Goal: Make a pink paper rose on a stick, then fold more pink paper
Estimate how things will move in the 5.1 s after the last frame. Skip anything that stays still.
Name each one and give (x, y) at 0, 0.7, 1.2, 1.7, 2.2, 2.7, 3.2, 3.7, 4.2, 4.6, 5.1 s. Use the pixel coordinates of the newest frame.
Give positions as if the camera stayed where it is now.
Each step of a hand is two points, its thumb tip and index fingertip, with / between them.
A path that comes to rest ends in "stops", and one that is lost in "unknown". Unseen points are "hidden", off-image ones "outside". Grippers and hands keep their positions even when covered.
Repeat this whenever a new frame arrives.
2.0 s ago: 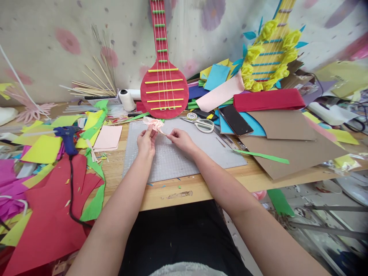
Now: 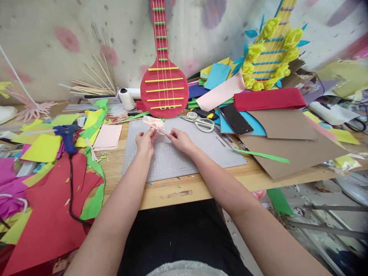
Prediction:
pink paper rose: (158, 125) (157, 124) (157, 125) (157, 125) (151, 123) (166, 128) (170, 126) stops
thin wooden stick: (166, 134) (165, 136) (166, 136) (166, 136) (164, 134) (172, 120) (180, 120) stops
left hand: (153, 128)/(143, 131) (152, 128)/(142, 132) (155, 130)/(143, 132) (153, 129)/(143, 131) (146, 126)/(140, 127) (158, 130)/(159, 126) (162, 130)/(165, 129) (163, 131)/(168, 130) (163, 132)/(167, 131) (163, 132)/(167, 131) (162, 132)/(164, 130)
right hand: (167, 135)/(170, 139) (166, 136)/(168, 140) (167, 136)/(169, 139) (167, 137)/(170, 140) (168, 136)/(171, 138) (168, 131)/(173, 130) (172, 130)/(177, 128) stops

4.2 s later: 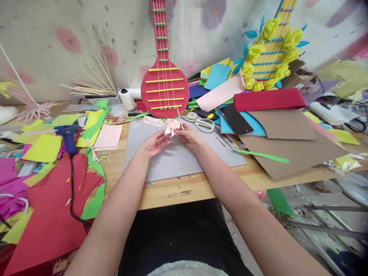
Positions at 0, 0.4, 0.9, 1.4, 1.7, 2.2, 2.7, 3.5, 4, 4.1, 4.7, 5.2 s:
pink paper rose: (172, 126) (172, 127) (173, 126) (172, 127) (171, 127) (171, 125) (172, 126) (163, 123) (163, 124) (163, 124) (163, 122) (160, 121)
thin wooden stick: (181, 120) (180, 120) (180, 119) (177, 119) (176, 119) (177, 120) (180, 119) (168, 133) (171, 134) (171, 134) (167, 135) (166, 133)
left hand: (164, 132)/(168, 131) (163, 132)/(167, 131) (162, 132)/(164, 130) (162, 131)/(166, 131) (164, 133)/(167, 131) (163, 131)/(159, 129) (168, 132)/(164, 126) (160, 132)/(156, 124) (162, 132)/(157, 125) (162, 132)/(158, 125) (160, 130)/(154, 128) (157, 127)/(149, 129)
right hand: (173, 131)/(178, 126) (173, 132)/(178, 127) (172, 131)/(177, 127) (171, 132)/(175, 124) (171, 133)/(174, 125) (171, 134)/(173, 125) (172, 126)/(176, 125) (169, 134)/(173, 140) (170, 133)/(177, 136) (170, 133)/(177, 136) (168, 134)/(172, 142) (168, 135)/(170, 137)

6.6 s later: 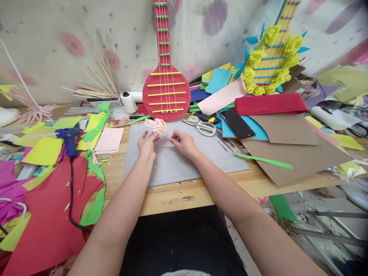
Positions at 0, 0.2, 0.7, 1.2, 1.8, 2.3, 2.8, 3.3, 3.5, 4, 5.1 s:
pink paper rose: (159, 126) (159, 127) (159, 129) (162, 127) (169, 130) (172, 131) (172, 133) (173, 130) (172, 130) (163, 127) (163, 129)
thin wooden stick: (168, 137) (168, 137) (167, 138) (169, 136) (178, 147) (179, 151) (181, 151) (182, 149) (181, 148) (170, 138) (170, 140)
left hand: (158, 132)/(148, 131) (157, 133)/(148, 133) (157, 132)/(145, 135) (158, 132)/(149, 133) (163, 135)/(161, 133) (167, 137)/(158, 135) (167, 137)/(161, 137) (169, 135)/(157, 133) (169, 135)/(156, 134) (159, 132)/(148, 134) (159, 134)/(147, 134)
right hand: (169, 139)/(171, 140) (169, 139)/(171, 141) (168, 138)/(170, 145) (170, 137)/(171, 141) (172, 133)/(174, 131) (173, 133)/(175, 129) (172, 133)/(174, 129) (173, 131)/(174, 128) (173, 132)/(174, 129) (168, 138)/(173, 139) (169, 141)/(175, 142)

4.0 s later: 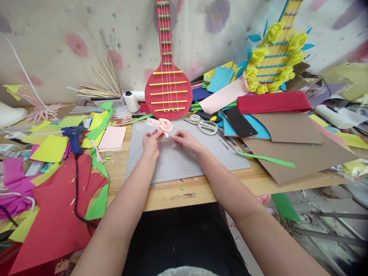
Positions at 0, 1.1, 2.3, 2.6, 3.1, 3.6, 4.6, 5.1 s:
pink paper rose: (164, 126) (164, 128) (164, 128) (163, 129) (164, 129) (163, 126) (172, 132) (179, 126)
thin wooden stick: (171, 136) (171, 138) (172, 135) (170, 137) (171, 136) (172, 135) (175, 123) (185, 119)
left hand: (161, 131)/(150, 133) (160, 132)/(149, 132) (159, 132)/(149, 132) (158, 132)/(147, 132) (161, 133)/(149, 133) (161, 132)/(149, 132) (166, 134)/(165, 133) (166, 129)/(170, 132)
right hand: (170, 136)/(175, 138) (171, 139)/(177, 140) (173, 137)/(176, 140) (171, 138)/(174, 142) (171, 137)/(174, 141) (172, 136)/(174, 140) (172, 131)/(175, 131) (179, 126)/(180, 129)

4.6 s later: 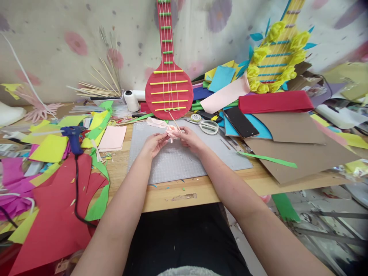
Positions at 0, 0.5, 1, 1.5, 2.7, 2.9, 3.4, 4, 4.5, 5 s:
pink paper rose: (173, 132) (180, 126) (179, 126) (177, 127) (174, 130) (175, 129) (175, 130) (161, 126) stops
thin wooden stick: (175, 123) (185, 119) (184, 119) (181, 119) (179, 120) (182, 119) (181, 119) (171, 132) (175, 134) (170, 135)
left hand: (166, 134)/(166, 132) (167, 128)/(171, 132) (168, 133)/(171, 131) (166, 132)/(168, 129) (167, 134)/(163, 131) (168, 132)/(170, 132) (172, 135)/(167, 131) (161, 132)/(158, 129) (166, 134)/(160, 127) (163, 132)/(156, 128)
right hand: (173, 131)/(176, 130) (180, 126)/(181, 129) (179, 126)/(181, 129) (178, 128)/(180, 130) (176, 130)/(179, 132) (178, 129)/(181, 130) (176, 129)/(181, 130) (177, 131)/(179, 135) (176, 133)/(180, 139) (173, 136)/(176, 143)

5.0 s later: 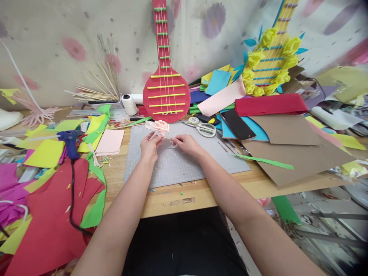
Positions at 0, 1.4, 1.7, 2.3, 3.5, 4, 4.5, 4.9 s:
left hand: (161, 136)/(154, 132) (156, 134)/(146, 135) (156, 134)/(147, 135) (158, 136)/(148, 135) (161, 135)/(152, 135) (157, 134)/(151, 135) (155, 134)/(145, 135) (155, 134)/(144, 135)

